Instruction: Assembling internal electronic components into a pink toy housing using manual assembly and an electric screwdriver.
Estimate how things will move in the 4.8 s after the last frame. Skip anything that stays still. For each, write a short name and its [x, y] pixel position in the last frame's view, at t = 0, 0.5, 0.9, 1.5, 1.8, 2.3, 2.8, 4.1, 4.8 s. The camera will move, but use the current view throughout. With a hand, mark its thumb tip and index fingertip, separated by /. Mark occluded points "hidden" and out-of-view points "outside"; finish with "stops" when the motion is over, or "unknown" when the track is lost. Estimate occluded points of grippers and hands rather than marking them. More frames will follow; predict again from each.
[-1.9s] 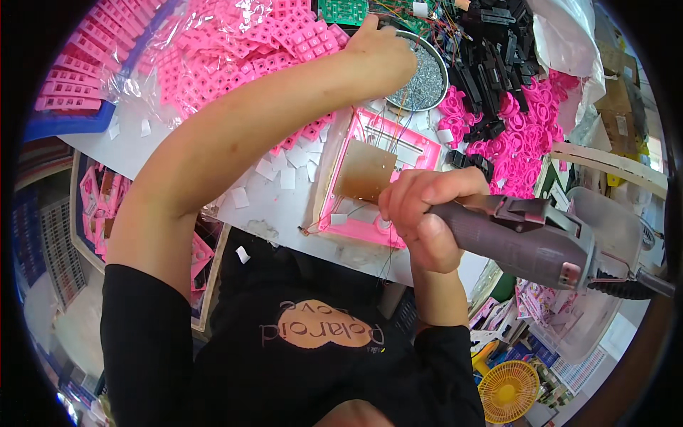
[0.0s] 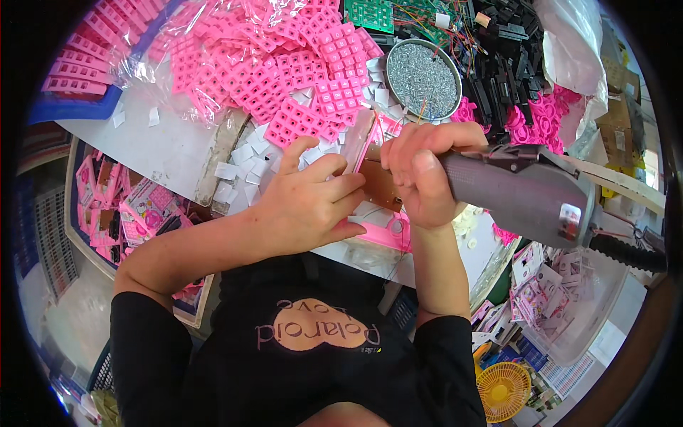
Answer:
grey electric screwdriver: [507, 190] [548, 187] [574, 127] stops
left hand: [350, 230]/[352, 200] [349, 232]/[356, 213] [352, 220]/[365, 216] [348, 216]/[350, 210] [347, 217]/[348, 211] [347, 217]/[349, 212] [348, 217]/[349, 213] [365, 216]/[365, 212] [355, 209]/[356, 206]
right hand: [411, 152]/[429, 142] [474, 160]/[498, 99] [372, 219]/[362, 200] [374, 209]/[372, 204] [374, 209]/[372, 204] [372, 210]/[370, 204] [372, 210]/[372, 205] [376, 221]/[385, 208] [375, 226]/[382, 220]

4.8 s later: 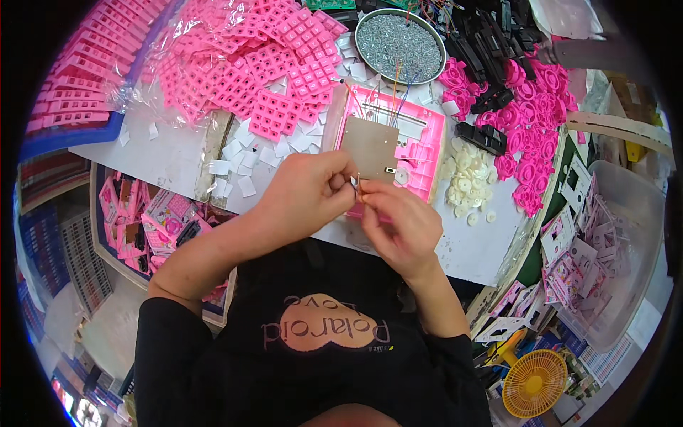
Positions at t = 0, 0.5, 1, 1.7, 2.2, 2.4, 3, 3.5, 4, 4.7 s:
small white adhesive pad: hidden hidden [355, 179] [313, 167] [378, 194] hidden hidden hidden hidden hidden
left hand: [347, 187]/[349, 184] [355, 180]/[361, 167] [348, 163]/[351, 144] [310, 180]/[333, 159] [358, 197]/[364, 184] [371, 214]/[373, 205] [347, 185]/[363, 172] [374, 230]/[384, 222] [372, 226]/[380, 218] [369, 225]/[377, 218]
right hand: [368, 202]/[372, 194] [362, 200]/[368, 192] [377, 219]/[363, 197] [371, 225]/[351, 186] [382, 220]/[377, 198] [390, 219]/[393, 197] [418, 229]/[418, 221] [409, 232]/[408, 222] stops

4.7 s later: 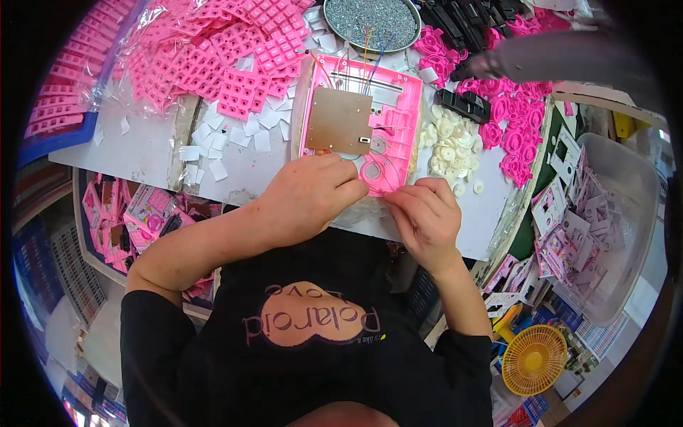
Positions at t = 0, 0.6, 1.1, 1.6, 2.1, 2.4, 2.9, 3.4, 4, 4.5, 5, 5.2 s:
left hand: [348, 200]/[356, 192] [346, 205]/[381, 197] [343, 212]/[381, 194] [337, 59]/[328, 49] [355, 91]/[363, 77] [352, 85]/[360, 68] [365, 101]/[364, 96] [368, 123]/[370, 113] [368, 101]/[370, 94] [366, 95]/[372, 87] [317, 23]/[316, 13] [337, 65]/[319, 49]
right hand: [389, 203]/[392, 194] [392, 201]/[395, 192] [407, 201]/[399, 189] [358, 100]/[363, 95] [388, 100]/[388, 81] [393, 97]/[396, 86] [378, 139]/[384, 136] [377, 138]/[385, 136] [386, 111]/[389, 104] [389, 134]/[383, 121] [384, 134]/[379, 111] [382, 134]/[377, 110]

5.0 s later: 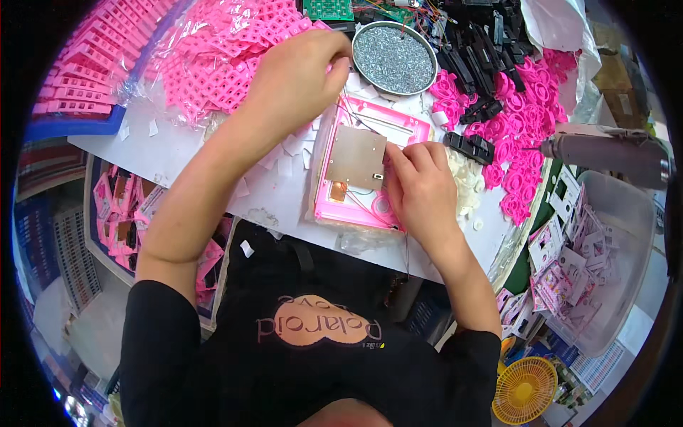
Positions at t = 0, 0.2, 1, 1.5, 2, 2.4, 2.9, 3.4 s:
long black plastic component: [468, 147] [468, 147] [468, 147] [468, 147] [468, 147] [468, 146] [388, 167] [379, 150]
small white adhesive pad: hidden hidden [345, 120] [390, 127] hidden hidden hidden hidden
left hand: [344, 63]/[344, 53] [357, 104]/[342, 86] [342, 129]/[341, 113] [377, 135]/[378, 127] [374, 143]/[381, 138] [358, 146]/[367, 140] [356, 140]/[359, 134] [356, 134]/[364, 129]
right hand: [394, 171]/[392, 150] [392, 171]/[390, 149] [374, 101]/[374, 95] [396, 136]/[399, 118] [405, 152]/[404, 125] [479, 163]/[489, 137] [404, 189]/[410, 149] [388, 173]/[395, 132]

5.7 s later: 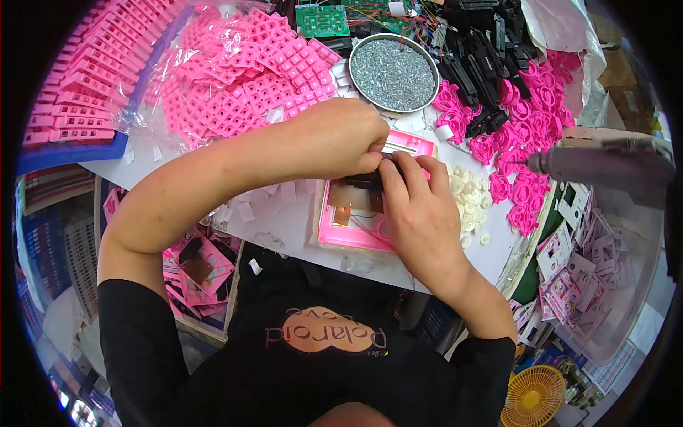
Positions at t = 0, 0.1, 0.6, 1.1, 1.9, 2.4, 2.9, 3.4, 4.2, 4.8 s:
grey electric screwdriver: [603, 171] [603, 171] [537, 40] [558, 254] [527, 222] [508, 238] [586, 115] [586, 115] [575, 149] [561, 124]
long black plastic component: [371, 177] [382, 174] [378, 175] [378, 175] [378, 181] [373, 182] [386, 180] [388, 148] [388, 142] [388, 142]
left hand: [370, 160]/[362, 152] [372, 156]/[364, 148] [388, 81]/[375, 73] [383, 204]/[379, 193] [359, 202]/[368, 162] [362, 201]/[365, 166] [357, 200]/[364, 158] [370, 203]/[368, 141] [382, 84]/[374, 77] [393, 81]/[383, 76]
right hand: [393, 199]/[386, 160] [418, 191]/[425, 146] [536, 33]/outside [504, 266]/[525, 190] [428, 190]/[451, 143] [379, 192]/[398, 168] [404, 196]/[401, 149] [409, 135]/[421, 140] [440, 154]/[444, 108] [491, 112]/[500, 69]

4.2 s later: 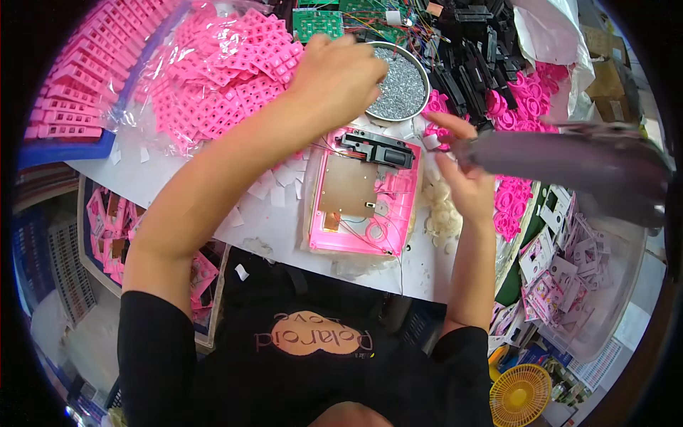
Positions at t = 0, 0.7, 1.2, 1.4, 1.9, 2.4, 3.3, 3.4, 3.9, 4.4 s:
grey electric screwdriver: [560, 162] [549, 139] [560, 248] [556, 251] [555, 189] [521, 142] [593, 115] stops
long black plastic component: [376, 148] [376, 148] [376, 148] [376, 148] [390, 153] [387, 155] hidden hidden hidden hidden
dark pink plastic button ring: hidden hidden hidden hidden hidden hidden [437, 188] [411, 212] [381, 201] [385, 209]
left hand: [376, 92]/[368, 85] [385, 89]/[375, 83] [388, 193]/[388, 192] [384, 203]/[384, 202] [379, 168]/[391, 147] [378, 166]/[392, 143] [343, 238]/[342, 212] [386, 233]/[378, 219] [363, 237]/[370, 207] [350, 255]/[371, 222]
right hand: [430, 163]/[435, 119] [484, 128]/[495, 87] [522, 238]/[537, 170] [510, 250]/[527, 187] [488, 147]/[503, 123] [414, 125]/[432, 115] [437, 203]/[443, 178] [402, 227]/[413, 196] [389, 191]/[399, 196] [394, 195]/[397, 191]

